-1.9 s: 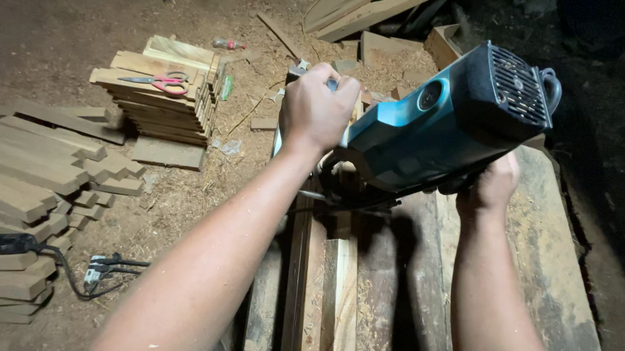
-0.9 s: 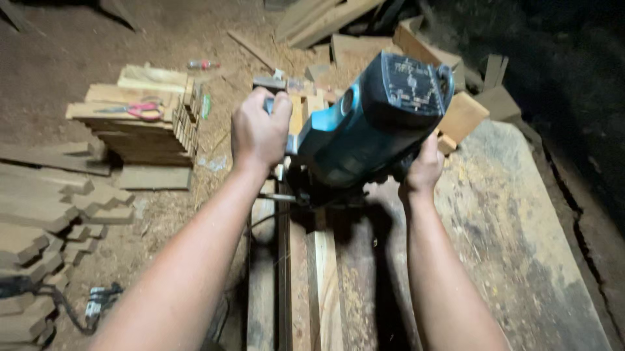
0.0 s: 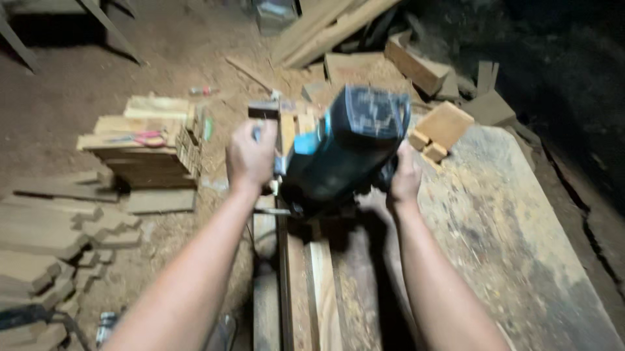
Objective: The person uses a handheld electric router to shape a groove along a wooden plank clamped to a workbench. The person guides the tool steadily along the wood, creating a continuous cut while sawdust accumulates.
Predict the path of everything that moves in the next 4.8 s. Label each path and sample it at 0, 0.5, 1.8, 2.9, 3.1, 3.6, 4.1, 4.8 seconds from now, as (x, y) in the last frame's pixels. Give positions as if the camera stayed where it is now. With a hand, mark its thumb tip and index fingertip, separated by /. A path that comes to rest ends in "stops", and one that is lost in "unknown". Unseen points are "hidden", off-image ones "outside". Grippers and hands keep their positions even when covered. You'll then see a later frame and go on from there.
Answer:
blue and black electric router: (339, 158) (344, 162) (348, 158) (350, 169) (340, 169) (349, 159) (346, 161) (351, 154)
right hand: (408, 145)/(391, 152) (410, 154)/(390, 157) (414, 157)/(407, 151) (419, 159)/(400, 154) (416, 157)/(396, 153) (419, 151)/(394, 150) (415, 149)/(392, 153) (418, 146)/(398, 146)

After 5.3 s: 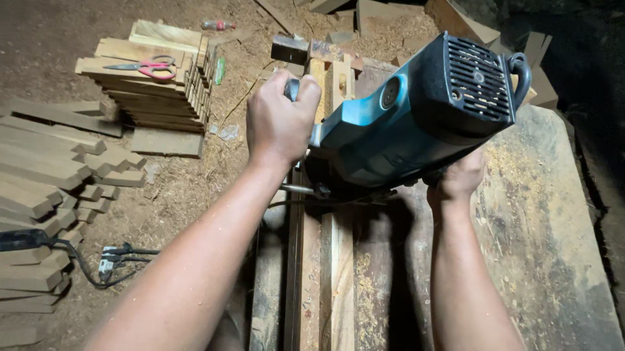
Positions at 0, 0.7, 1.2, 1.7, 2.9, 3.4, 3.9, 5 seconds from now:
left hand: (307, 77)/(295, 101) (313, 78)/(303, 101) (311, 78)/(299, 103) (314, 81)/(302, 102) (312, 83)/(310, 98) (312, 77)/(310, 96) stops
right hand: (474, 136)/(448, 133) (478, 133)/(459, 125) (475, 133)/(458, 123) (475, 131)/(460, 116) (460, 138)/(456, 128) (448, 141)/(459, 131) (454, 134)/(455, 124) (464, 135)/(454, 128)

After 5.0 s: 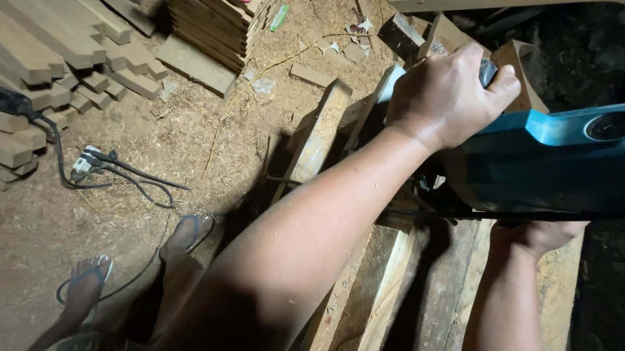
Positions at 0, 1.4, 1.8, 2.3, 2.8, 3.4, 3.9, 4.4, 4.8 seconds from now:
blue and black electric router: (535, 164) (541, 161) (518, 156) (520, 152) (529, 154) (519, 158) (519, 158) (514, 154) (501, 161)
left hand: (517, 68)/(482, 82) (519, 72)/(487, 76) (501, 65)/(465, 86) (503, 67)/(464, 85) (507, 73)/(469, 91) (500, 76)/(466, 96) (493, 78)/(464, 95) (486, 82)/(460, 98) (473, 97)/(465, 113)
right hand: (567, 190)/(556, 180) (589, 195)/(578, 174) (583, 193)/(552, 179) (591, 191)/(564, 178) (606, 191)/(560, 175) (582, 185)/(535, 175) (588, 189)/(544, 178) (571, 189)/(530, 183) (549, 194)/(529, 186)

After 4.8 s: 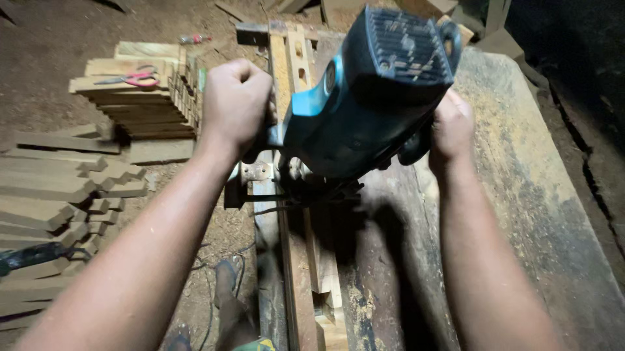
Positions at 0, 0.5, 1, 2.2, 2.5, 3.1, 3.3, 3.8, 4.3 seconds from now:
blue and black electric router: (353, 109) (352, 110) (347, 109) (351, 104) (360, 99) (350, 123) (344, 119) (347, 112) (352, 99)
left hand: (264, 83)/(270, 99) (260, 78)/(265, 91) (260, 83)/(263, 96) (261, 75)/(269, 90) (261, 81)/(265, 99) (260, 78)/(265, 95) (260, 74)/(266, 91) stops
right hand: (432, 105)/(415, 106) (426, 94)/(410, 104) (421, 98)/(406, 107) (424, 94)/(408, 114) (425, 97)/(412, 103) (420, 97)/(408, 103) (420, 92)/(406, 94) (416, 91)/(401, 98) (408, 103)/(401, 110)

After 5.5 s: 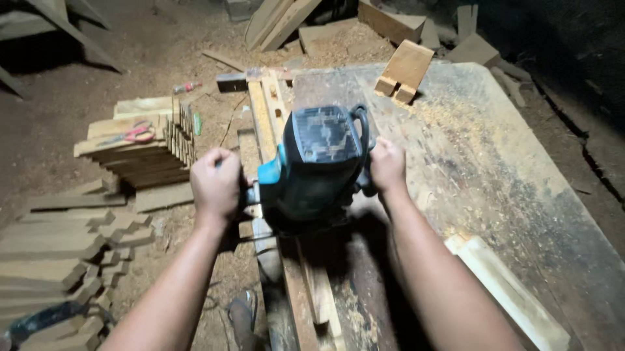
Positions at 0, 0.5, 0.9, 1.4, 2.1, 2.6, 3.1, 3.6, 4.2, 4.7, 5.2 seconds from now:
blue and black electric router: (311, 171) (323, 164) (322, 162) (323, 169) (334, 160) (334, 163) (327, 163) (327, 166) (332, 156) (330, 164) (330, 169)
right hand: (375, 141)/(368, 145) (381, 148)/(366, 155) (377, 143)/(363, 149) (376, 145)/(363, 148) (380, 137)/(369, 136) (378, 137)/(369, 134) (374, 135)/(367, 129) (372, 139)/(367, 129) (373, 137)/(368, 127) (371, 135)/(367, 124) (368, 144)/(366, 130)

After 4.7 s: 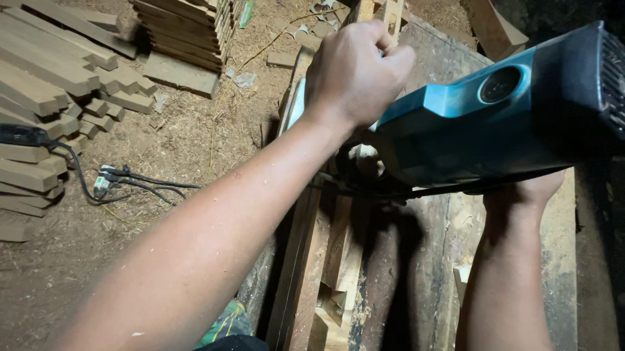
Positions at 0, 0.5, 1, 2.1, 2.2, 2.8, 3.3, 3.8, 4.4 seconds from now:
blue and black electric router: (486, 127) (479, 131) (483, 123) (468, 126) (466, 129) (467, 126) (455, 127) (447, 135) (439, 146)
left hand: (400, 51)/(389, 68) (396, 52)/(384, 68) (409, 55)/(395, 66) (397, 48)/(379, 70) (397, 51)/(377, 69) (397, 52)/(378, 72) (406, 55)/(389, 65) (395, 60)/(380, 88) (375, 78)/(367, 100)
right hand: (541, 118)/(539, 102) (528, 126)/(530, 109) (563, 130)/(529, 122) (540, 148)/(519, 132) (545, 148)/(517, 132) (545, 145)/(511, 137) (530, 151)/(506, 140) (504, 152)/(515, 138) (531, 154)/(511, 141)

